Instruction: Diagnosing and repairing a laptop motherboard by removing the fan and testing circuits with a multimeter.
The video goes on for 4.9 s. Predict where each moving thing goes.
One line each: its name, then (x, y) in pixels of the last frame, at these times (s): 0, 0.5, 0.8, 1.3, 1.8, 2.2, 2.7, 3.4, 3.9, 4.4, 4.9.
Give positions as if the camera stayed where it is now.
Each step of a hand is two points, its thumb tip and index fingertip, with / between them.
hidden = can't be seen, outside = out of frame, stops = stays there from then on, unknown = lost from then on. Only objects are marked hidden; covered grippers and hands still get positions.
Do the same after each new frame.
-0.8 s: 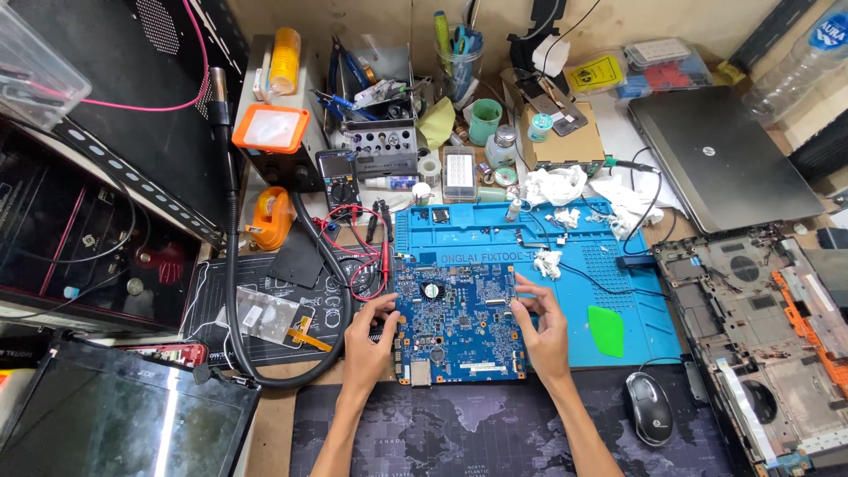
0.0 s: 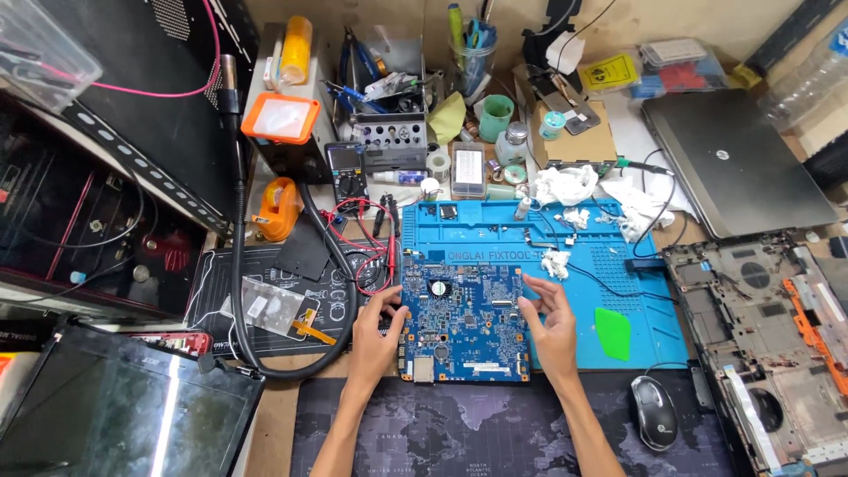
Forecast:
blue laptop motherboard: (464, 322) (463, 322) (466, 322) (465, 324) (471, 322) (489, 324) (608, 369) (594, 359) (656, 340) (751, 325) (752, 323)
left hand: (405, 309)/(403, 289) (406, 308)/(399, 286) (411, 297)/(405, 285) (411, 308)/(401, 280) (417, 315)/(408, 278) (435, 322)/(428, 281) (549, 333)/(549, 308) (534, 310)/(534, 300) (550, 313)/(556, 295) (594, 333)/(605, 327) (537, 322)/(548, 310)
right hand: (521, 301)/(527, 281) (523, 305)/(530, 282) (522, 304)/(528, 285) (519, 304)/(516, 289) (520, 300)/(516, 286) (554, 305)/(551, 292) (698, 373)/(690, 364) (691, 360)/(690, 342) (749, 370)/(749, 354) (817, 383)/(838, 386) (836, 380)/outside

